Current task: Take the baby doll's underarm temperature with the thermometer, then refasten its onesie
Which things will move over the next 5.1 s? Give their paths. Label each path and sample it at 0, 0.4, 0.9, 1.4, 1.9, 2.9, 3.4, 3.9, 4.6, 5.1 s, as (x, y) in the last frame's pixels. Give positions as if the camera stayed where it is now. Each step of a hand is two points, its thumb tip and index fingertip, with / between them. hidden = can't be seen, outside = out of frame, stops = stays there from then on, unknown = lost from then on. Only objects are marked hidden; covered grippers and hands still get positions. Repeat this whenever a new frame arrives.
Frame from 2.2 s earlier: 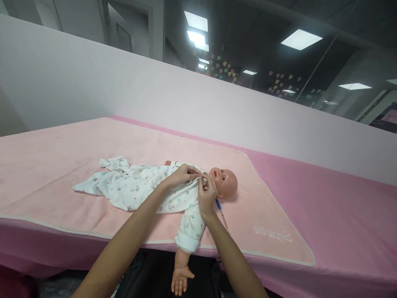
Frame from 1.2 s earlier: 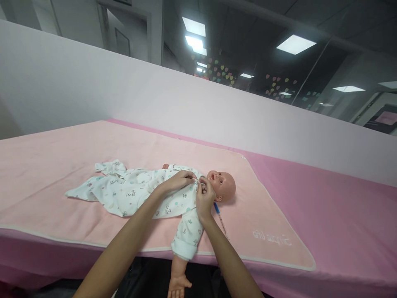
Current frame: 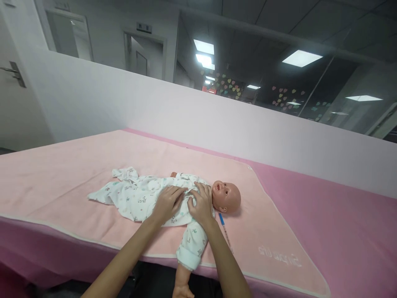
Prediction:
left hand: (183, 195)/(188, 190) (183, 195)/(188, 190) (185, 196)/(188, 194) (184, 195)/(187, 194) (184, 195)/(186, 195) (170, 187)/(167, 186) (184, 196)/(186, 194) (166, 190)/(171, 192) (170, 195)/(175, 195) (172, 197)/(174, 197)
right hand: (192, 198)/(189, 194) (190, 198)/(188, 197) (190, 194)/(186, 195) (191, 194)/(186, 194) (191, 194)/(187, 194) (196, 193)/(193, 192) (197, 193)/(192, 192) (174, 198)/(170, 198) (175, 197)/(171, 197) (176, 196)/(172, 197)

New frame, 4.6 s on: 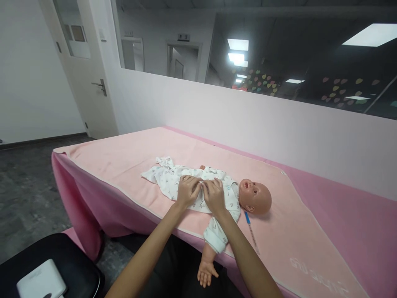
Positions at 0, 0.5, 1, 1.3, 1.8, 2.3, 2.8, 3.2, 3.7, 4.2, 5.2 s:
thermometer with blue cap: (251, 229) (251, 229) (251, 229) (251, 229) (251, 229) (251, 229) (251, 229) (251, 229) (251, 229) (254, 229) (261, 228)
left hand: (201, 183)/(204, 183) (202, 185)/(203, 185) (200, 186)/(201, 186) (201, 186)/(201, 185) (200, 187)/(201, 186) (196, 187)/(198, 187) (184, 183)/(184, 185) (201, 188)/(204, 187) (198, 185)/(200, 178) (201, 187)/(205, 187) (201, 186)/(204, 187)
right hand: (204, 184)/(201, 184) (205, 184)/(202, 185) (205, 184)/(202, 185) (206, 184)/(202, 186) (205, 184)/(202, 186) (204, 185)/(202, 186) (205, 184)/(203, 184) (207, 184)/(204, 184) (210, 184)/(207, 185) (239, 219)/(238, 213) (274, 230)/(272, 237)

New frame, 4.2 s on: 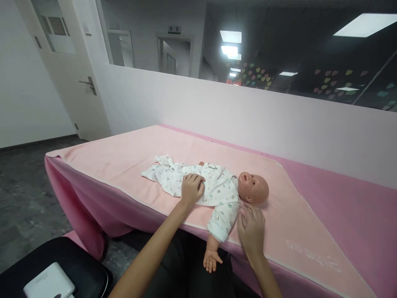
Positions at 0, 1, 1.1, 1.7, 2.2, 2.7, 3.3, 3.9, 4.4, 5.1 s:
thermometer with blue cap: (254, 218) (261, 217) (266, 215) (256, 215) (286, 164) (263, 184) (241, 204) (249, 216) stops
left hand: (201, 182)/(205, 183) (201, 181)/(205, 182) (201, 182)/(205, 182) (201, 182)/(204, 182) (201, 182)/(205, 183) (200, 182)/(204, 182) (201, 182)/(204, 182) (198, 179)/(200, 180) (198, 179)/(200, 177) (228, 180)/(229, 178)
right hand: (239, 210)/(239, 204) (272, 218)/(271, 224) (272, 211)/(272, 217) (254, 208)/(256, 224) (292, 155)/(270, 164) (228, 167)/(225, 188) (243, 201)/(243, 214) (244, 218)/(245, 213) (241, 225)/(244, 211) (231, 181)/(224, 175)

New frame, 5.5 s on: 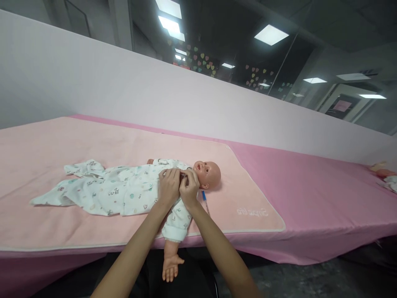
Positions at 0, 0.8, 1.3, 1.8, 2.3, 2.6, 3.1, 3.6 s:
left hand: (182, 177)/(183, 175) (180, 174)/(183, 174) (181, 176)/(182, 174) (173, 179)/(175, 174) (167, 180)/(168, 180) (165, 179)/(167, 179) (164, 179)/(167, 179) (156, 181)/(157, 181)
right hand: (188, 177)/(180, 173) (185, 174)/(180, 172) (186, 174)/(181, 172) (188, 175)/(182, 172) (173, 183)/(166, 179) (170, 181)/(166, 180) (169, 183)/(165, 181) (173, 180)/(168, 179)

